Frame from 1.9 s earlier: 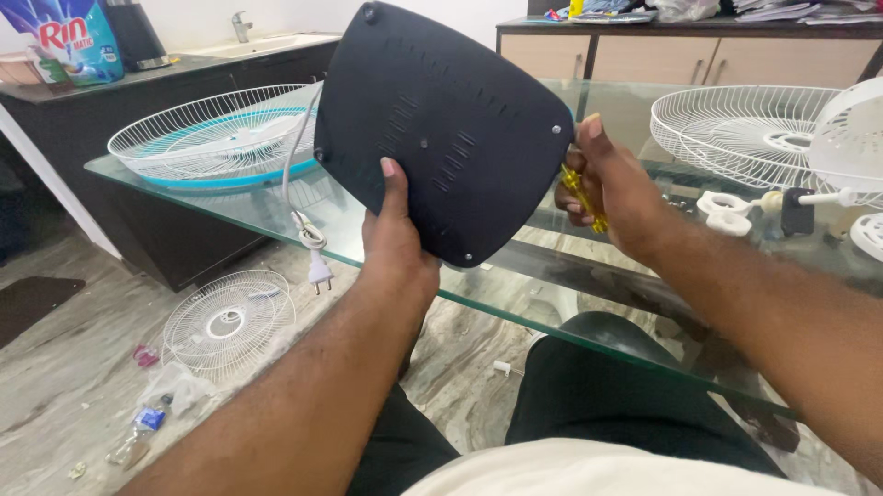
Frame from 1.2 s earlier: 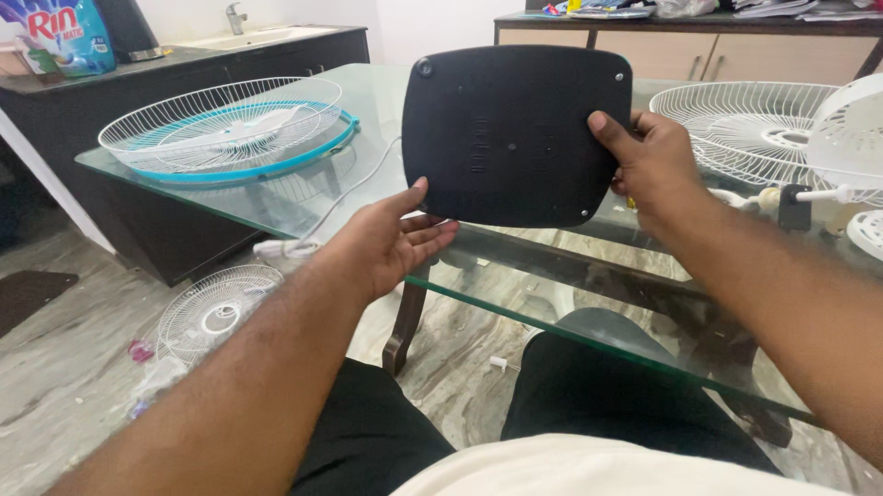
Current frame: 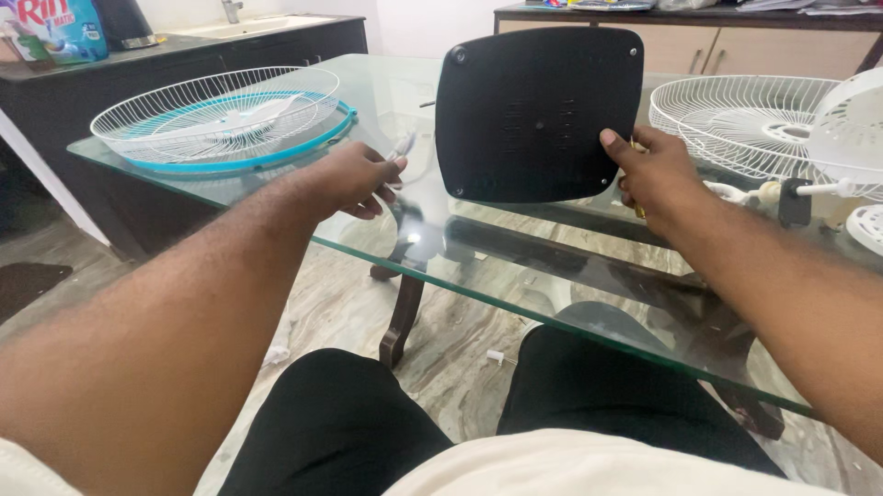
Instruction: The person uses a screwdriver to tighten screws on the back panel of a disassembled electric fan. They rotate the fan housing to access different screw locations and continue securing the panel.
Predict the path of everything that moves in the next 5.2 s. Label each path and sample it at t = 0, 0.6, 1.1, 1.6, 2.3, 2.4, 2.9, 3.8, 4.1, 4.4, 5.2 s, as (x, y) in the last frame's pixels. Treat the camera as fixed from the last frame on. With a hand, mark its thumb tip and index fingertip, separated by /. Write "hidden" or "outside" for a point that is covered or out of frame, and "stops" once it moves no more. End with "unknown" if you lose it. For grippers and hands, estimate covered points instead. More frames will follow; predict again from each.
yellow screwdriver: (639, 208) (630, 154) (628, 149) (662, 121) (524, 250) (527, 257) (527, 236) (512, 220) (500, 211) (501, 209) (522, 229)
left hand: (398, 160)/(394, 187) (418, 169)/(400, 174) (455, 174)/(435, 169) (472, 186)/(453, 170) (473, 191)/(457, 175) (472, 191)/(456, 176) (472, 190)/(451, 173) (472, 191)/(455, 174) (474, 191)/(458, 178) stops
right hand: (604, 137)/(607, 143) (599, 144)/(606, 152) (599, 145)/(610, 141) (639, 113)/(625, 126) (506, 244)/(491, 251) (510, 237)/(501, 254) (505, 217)/(500, 233) (509, 212)/(501, 228) (511, 216)/(504, 226) (507, 212)/(509, 215) (516, 211)/(495, 223)

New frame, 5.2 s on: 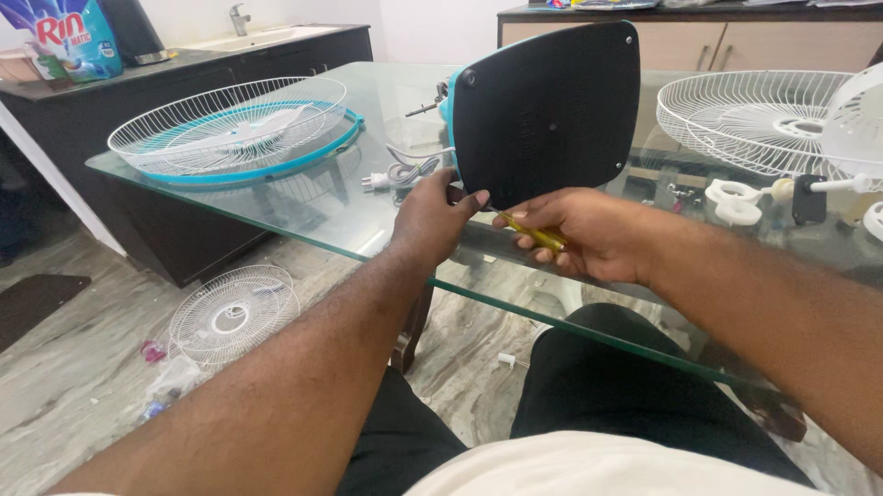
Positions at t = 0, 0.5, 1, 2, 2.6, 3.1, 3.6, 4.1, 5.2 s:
yellow screwdriver: (531, 233) (519, 234) (536, 233) (525, 241) (527, 241) (526, 238) (530, 226) (522, 210) (542, 201)
left hand: (486, 195)/(465, 185) (491, 199)/(469, 175) (490, 196)/(467, 176) (477, 178)/(464, 176) (477, 177)/(461, 176) (482, 187)/(461, 176) (487, 196)/(468, 186) (498, 192)/(478, 190) (500, 187)/(477, 179)
right hand: (525, 215)/(503, 227) (518, 209)/(493, 235) (520, 214)/(504, 234) (520, 220)/(498, 239) (524, 221)/(497, 239) (522, 220)/(498, 237) (521, 211)/(502, 230) (525, 214)/(520, 223) (532, 208)/(543, 194)

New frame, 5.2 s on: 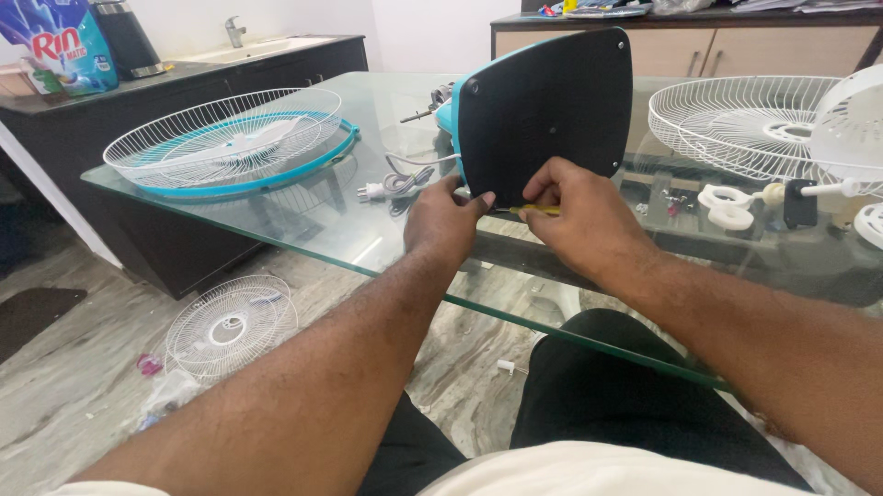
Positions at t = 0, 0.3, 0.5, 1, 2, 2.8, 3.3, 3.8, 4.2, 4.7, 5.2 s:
right hand: (525, 217)/(535, 203) (518, 188)/(522, 202) (525, 190)/(533, 210) (512, 202)/(518, 209) (520, 201)/(533, 210) (515, 205)/(534, 211) (517, 200)/(537, 209) (520, 207)/(539, 216) (515, 226)/(535, 212) (528, 230)/(534, 213) (522, 231)/(538, 220)

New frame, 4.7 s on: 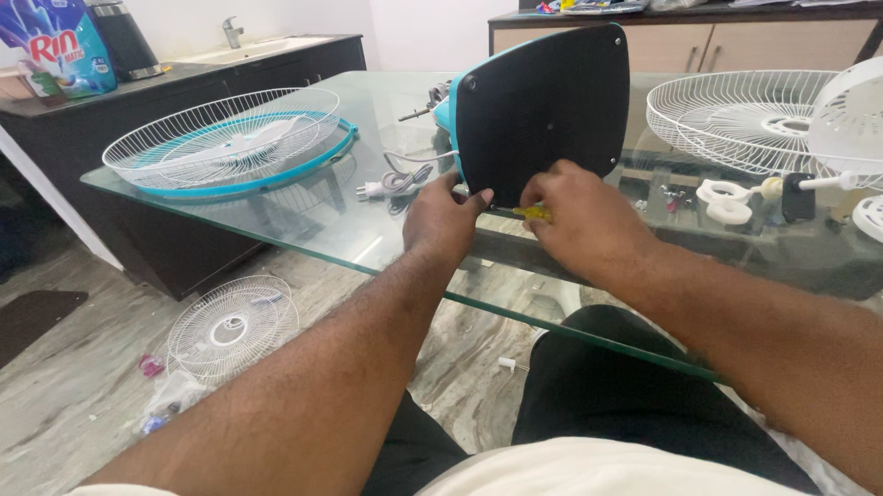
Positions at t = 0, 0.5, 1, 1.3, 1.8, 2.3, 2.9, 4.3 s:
left hand: (491, 195)/(470, 186) (493, 196)/(471, 188) (492, 195)/(471, 186) (493, 197)/(472, 188) (495, 197)/(472, 184) (505, 202)/(474, 194) (493, 199)/(448, 173) (482, 189)/(460, 184)
right hand: (528, 228)/(534, 210) (522, 229)/(538, 217) (518, 232)/(541, 223) (521, 222)/(536, 227) (532, 228)/(537, 218) (527, 228)/(532, 224) (526, 231)/(534, 229) (503, 217)/(518, 215)

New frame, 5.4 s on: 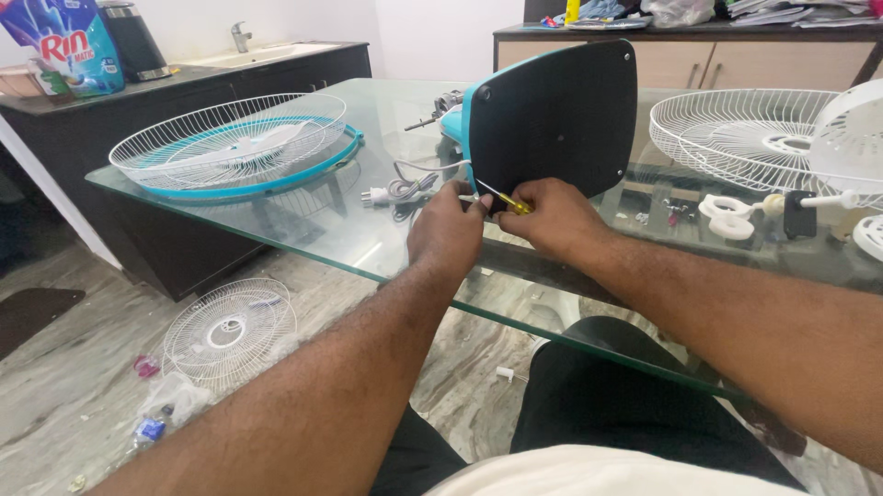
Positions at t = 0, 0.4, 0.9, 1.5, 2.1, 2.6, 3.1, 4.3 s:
yellow screwdriver: (510, 201) (510, 205) (512, 205) (513, 200) (517, 188) (526, 188) (521, 191) (611, 178)
left hand: (487, 198)/(466, 192) (492, 203)/(468, 192) (500, 207)/(483, 224) (503, 215)/(489, 222) (496, 214)/(491, 216) (503, 210)/(493, 214) (494, 209)/(491, 213) (494, 208)/(488, 215)
right hand: (501, 223)/(515, 224) (500, 225)/(516, 228) (503, 224)/(517, 229) (500, 216)/(516, 230) (507, 206)/(512, 222) (503, 213)/(504, 210) (502, 213)/(502, 204) (620, 205)/(618, 193)

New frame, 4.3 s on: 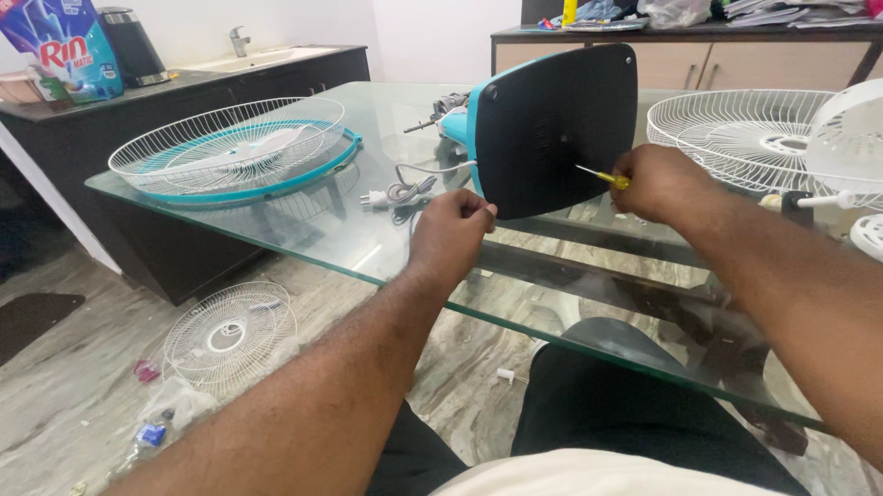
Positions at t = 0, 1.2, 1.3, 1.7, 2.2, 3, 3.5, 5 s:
yellow screwdriver: (608, 178) (571, 115) (551, 124) (519, 133) (522, 125) (545, 127) (532, 117) (540, 96)
left hand: (492, 209)/(486, 215) (491, 112)/(480, 46) (488, 111)/(485, 52) (484, 114)/(492, 71) stops
right hand: (618, 205)/(616, 193) (571, 130)/(562, 140) (565, 138)/(551, 149) (526, 131)/(508, 156) (529, 111)/(507, 143) (534, 112)/(512, 124) (532, 101)/(521, 122) (515, 103)/(525, 96)

